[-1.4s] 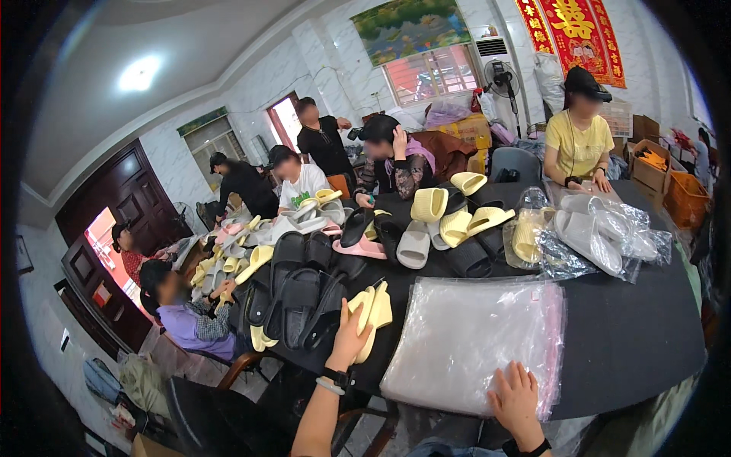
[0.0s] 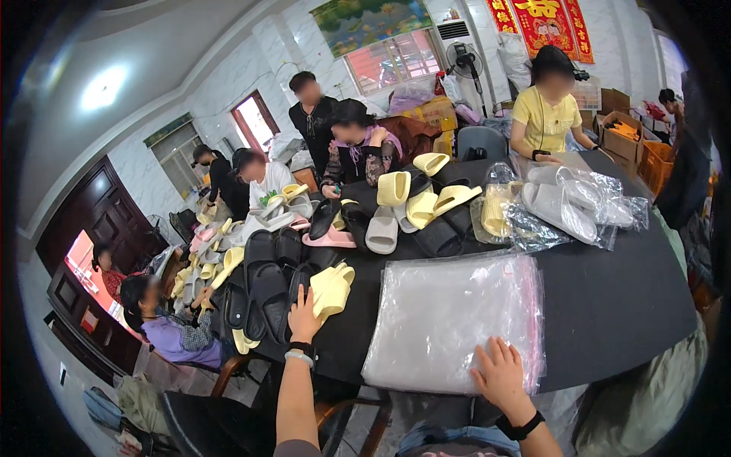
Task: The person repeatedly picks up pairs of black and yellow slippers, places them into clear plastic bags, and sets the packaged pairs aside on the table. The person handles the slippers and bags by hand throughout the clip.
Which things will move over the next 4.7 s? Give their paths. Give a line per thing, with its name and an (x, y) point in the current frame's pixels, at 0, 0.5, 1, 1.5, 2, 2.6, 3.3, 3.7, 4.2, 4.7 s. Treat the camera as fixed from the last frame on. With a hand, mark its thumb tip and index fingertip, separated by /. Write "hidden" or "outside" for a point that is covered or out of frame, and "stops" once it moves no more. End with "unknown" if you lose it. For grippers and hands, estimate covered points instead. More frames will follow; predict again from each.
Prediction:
bagged pair of grey slippers: hidden hidden hidden hidden hidden (614, 225) (614, 225) (614, 225) (609, 232) (567, 234)
left hand: (322, 316)/(309, 290) (377, 337)/(359, 311) (420, 354)/(401, 331) (418, 354)/(399, 331) (418, 353)/(399, 331) (415, 357)/(397, 331) (421, 366)/(404, 339) (420, 365)/(401, 339) (416, 363)/(400, 338) (410, 362)/(396, 338)
right hand: (474, 372)/(480, 349) (472, 373)/(479, 348) (525, 350)/(536, 325) (526, 356)/(519, 341) (510, 380)/(518, 337) (524, 372)/(548, 334) (481, 373)/(488, 344) (585, 278)/(598, 255) (594, 253)/(605, 250) (531, 254)/(544, 252)

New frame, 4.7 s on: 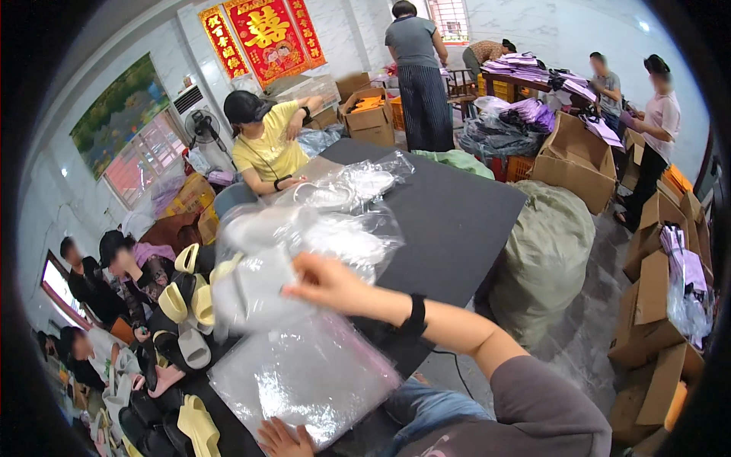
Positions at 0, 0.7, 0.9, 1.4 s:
bagged pair of grey slippers: (299, 258) (294, 371) (293, 372) (292, 376)
left hand: (301, 429)/(273, 421) (316, 424)/(281, 413) (305, 432)/(282, 418) outside/(307, 447)
right hand: (288, 292)/(303, 280) (311, 396)/(307, 374) (325, 398)/(312, 373) (531, 378)/(529, 358)

